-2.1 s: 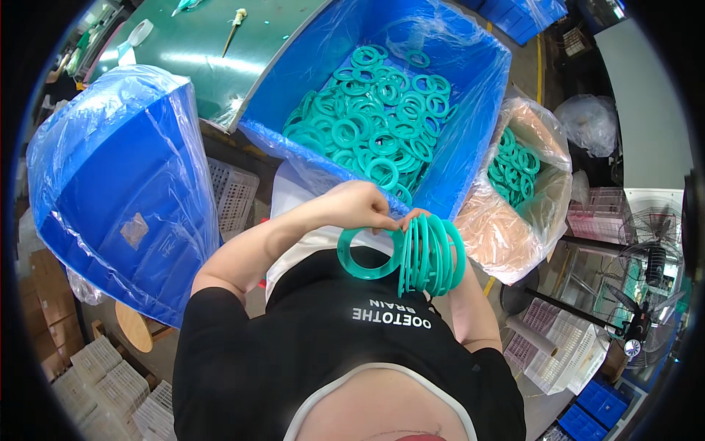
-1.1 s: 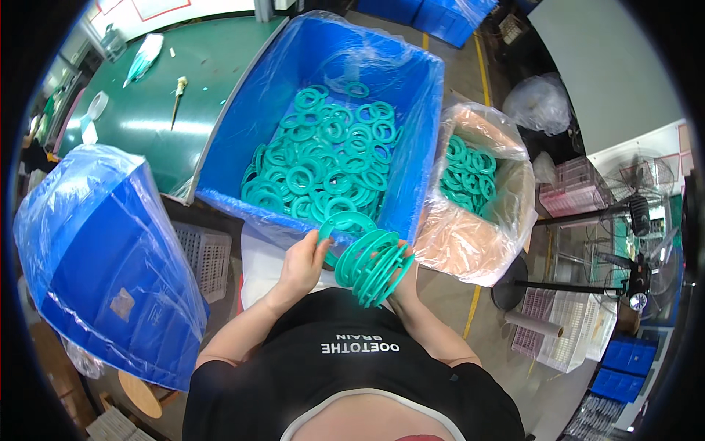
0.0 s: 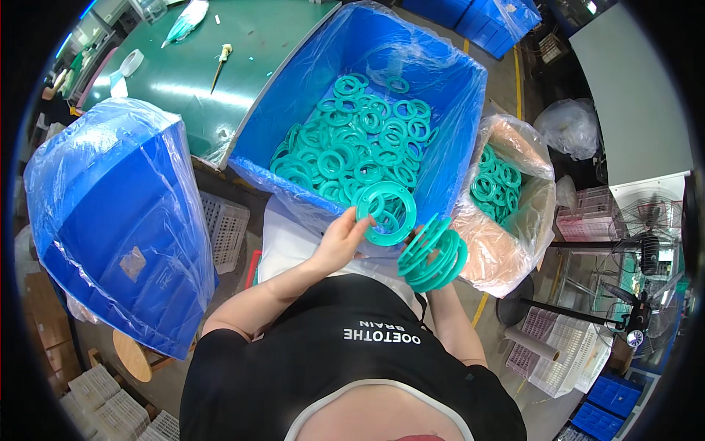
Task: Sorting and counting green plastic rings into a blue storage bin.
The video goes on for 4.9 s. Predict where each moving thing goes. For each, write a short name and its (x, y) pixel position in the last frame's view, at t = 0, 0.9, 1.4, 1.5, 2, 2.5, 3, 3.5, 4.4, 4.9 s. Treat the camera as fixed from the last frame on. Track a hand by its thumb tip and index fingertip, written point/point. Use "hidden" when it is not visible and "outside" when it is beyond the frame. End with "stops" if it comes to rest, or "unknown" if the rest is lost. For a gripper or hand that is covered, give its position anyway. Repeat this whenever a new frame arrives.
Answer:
bunch of green plastic rings: (430, 252) (420, 252) (402, 262) (401, 262) (427, 250) (405, 251) (447, 224) (424, 253) (398, 265) (401, 262)
left hand: (366, 220)/(372, 224) (374, 227)/(387, 237) (367, 227)/(361, 229) (364, 222)/(354, 223) (387, 219)/(377, 221) (368, 203)/(363, 212) (387, 224)/(394, 221) (374, 213)/(374, 225) (391, 228)/(393, 234) (388, 232)/(392, 244)
right hand: (429, 241)/(420, 233) (422, 238)/(417, 235) (418, 248)/(411, 246) (418, 247)/(410, 245) (439, 242)/(437, 239) (434, 239)/(413, 244) (441, 220)/(444, 210) (414, 238)/(415, 231) (410, 248)/(409, 233) (409, 240)/(413, 221)

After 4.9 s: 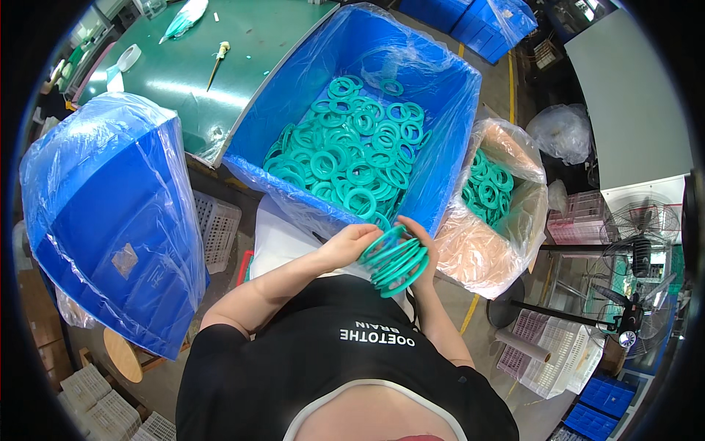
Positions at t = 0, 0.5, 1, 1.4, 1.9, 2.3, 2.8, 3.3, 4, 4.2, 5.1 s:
bunch of green plastic rings: (394, 261) (388, 265) (406, 265) (420, 254) (401, 254) (413, 255) (408, 252) (390, 260) (408, 247) (412, 245) (398, 253)
left hand: (381, 231)/(385, 244) (389, 234)/(388, 247) (362, 227)/(355, 234) (360, 197)/(357, 204) (386, 227)/(390, 237) (371, 223)/(376, 240) (369, 232)/(378, 240) (358, 212)/(353, 209) (387, 234)/(391, 238) (377, 225)/(383, 231) (372, 235)/(381, 233)
right hand: (402, 240)/(406, 221) (391, 242)/(389, 233) (403, 254)/(405, 244) (428, 244)/(428, 236) (406, 242)/(410, 230) (412, 241)/(410, 237) (413, 241)/(412, 237) (395, 251)/(399, 248) (413, 233)/(410, 227) (421, 232)/(417, 229) (407, 249)/(410, 244)

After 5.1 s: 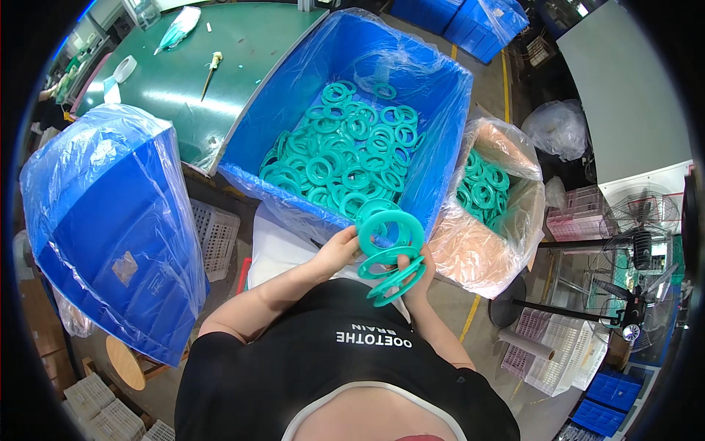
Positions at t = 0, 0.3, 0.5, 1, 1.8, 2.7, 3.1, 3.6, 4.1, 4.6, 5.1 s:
bunch of green plastic rings: (392, 256) (484, 238) (462, 240) (414, 259) (402, 265) (392, 249) (382, 253) (397, 258) (385, 263) (432, 240) (389, 242)
left hand: (367, 238)/(375, 236) (374, 241)/(389, 238) (369, 234)/(377, 237) (358, 221)/(357, 224) (358, 225)/(352, 222) (372, 233)/(367, 240) (353, 222)/(350, 217) (376, 229)/(381, 239) (363, 235)/(360, 233) (372, 235)/(379, 237) (359, 218)/(367, 226)
right hand: (401, 251)/(404, 246) (477, 225)/(469, 215) (456, 227)/(429, 215) (409, 245)/(387, 241) (398, 250)/(391, 250) (400, 237)/(402, 232) (394, 242)/(394, 241) (404, 241)/(407, 232) (388, 246)/(392, 239) (432, 225)/(428, 217) (398, 234)/(395, 230)

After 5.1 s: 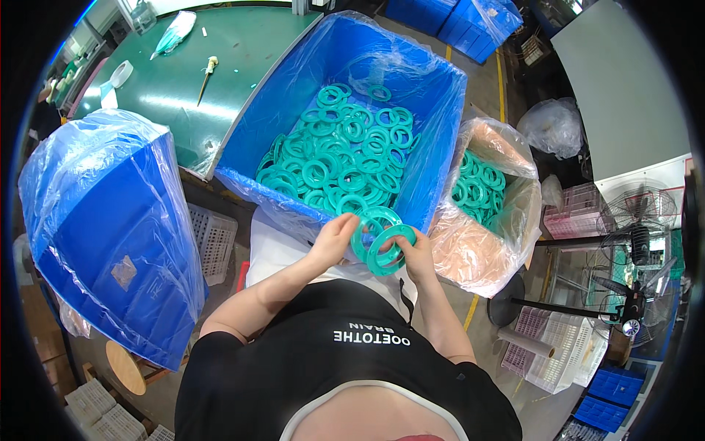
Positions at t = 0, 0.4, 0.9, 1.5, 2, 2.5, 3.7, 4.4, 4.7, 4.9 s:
bunch of green plastic rings: (386, 243) (384, 243) (378, 266) (376, 257) (395, 233) (386, 232) hidden hidden hidden hidden
bunch of green plastic rings: hidden hidden hidden hidden hidden hidden hidden hidden (296, 175) (324, 160)
left hand: (355, 219)/(363, 227) (360, 236)/(367, 237) (360, 233)/(365, 249) (363, 244)/(361, 248) (355, 225)/(361, 233) (375, 256)/(373, 250) (261, 163)/(261, 167) unknown
right hand: (394, 235)/(391, 230) (398, 234)/(395, 233) (387, 247)/(384, 241) (386, 240)/(385, 236) (409, 228)/(410, 221) (400, 231)/(405, 222) (319, 195)/(323, 177) (274, 193)/(280, 175) (302, 175)/(304, 169) (330, 157)/(329, 152)

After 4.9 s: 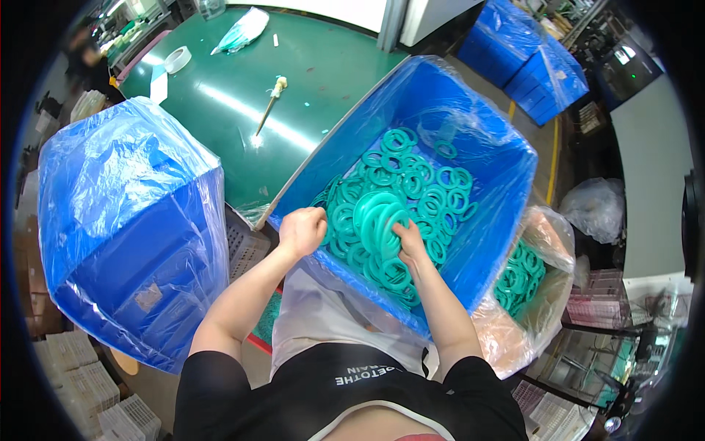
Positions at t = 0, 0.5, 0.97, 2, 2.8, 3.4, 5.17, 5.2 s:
bunch of green plastic rings: (381, 224) (416, 312) (437, 347) (433, 340) (424, 348) (434, 349) (416, 353) (416, 352)
left hand: (321, 220)/(320, 222) (392, 315)/(391, 317) (370, 326)/(389, 324) (383, 302)/(384, 300) (403, 346)/(408, 340) (388, 314)/(393, 318) (399, 325)/(401, 334) (398, 322)/(401, 332)
right hand: (389, 223)/(388, 215) (421, 302)/(426, 288) (433, 328)/(423, 328) (443, 321)/(432, 320) (429, 330)/(430, 318) (434, 326)/(420, 321) (417, 337)/(423, 326) (420, 336)/(425, 326)

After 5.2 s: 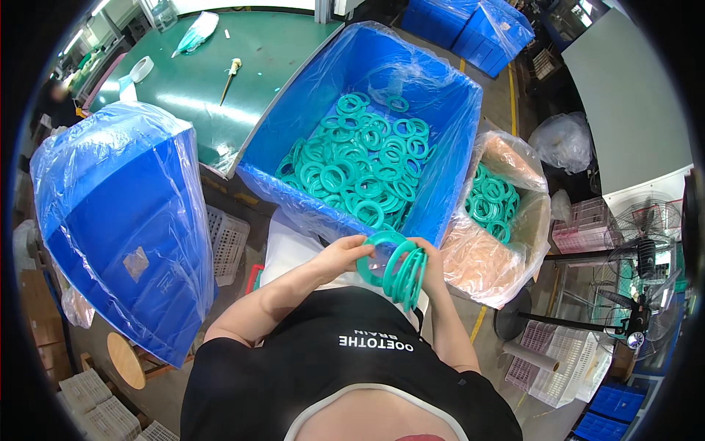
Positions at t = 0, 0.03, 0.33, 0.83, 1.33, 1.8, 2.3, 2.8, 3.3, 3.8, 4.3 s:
bunch of green plastic rings: (399, 271) (398, 271) (397, 275) (453, 261) (434, 270) (408, 273) (398, 272) (483, 250) (416, 266) (415, 273) (417, 290)
left hand: (373, 240)/(378, 252) (371, 237)/(377, 249) (372, 243)/(372, 256) (355, 215)/(357, 219) (393, 266)/(394, 271) (383, 253)/(384, 258) (381, 252)/(382, 262) (372, 233)/(372, 246) (393, 253)/(393, 258) (380, 239)/(387, 257) (390, 265)/(394, 281)
right hand: (397, 257)/(399, 245) (400, 256)/(403, 246) (396, 261)/(399, 257) (438, 246)/(434, 244) (429, 235)/(415, 230) (412, 241)/(409, 234) (402, 245)/(409, 242) (480, 222)/(474, 215) (407, 238)/(398, 238) (409, 250)/(403, 247) (412, 273)/(405, 269)

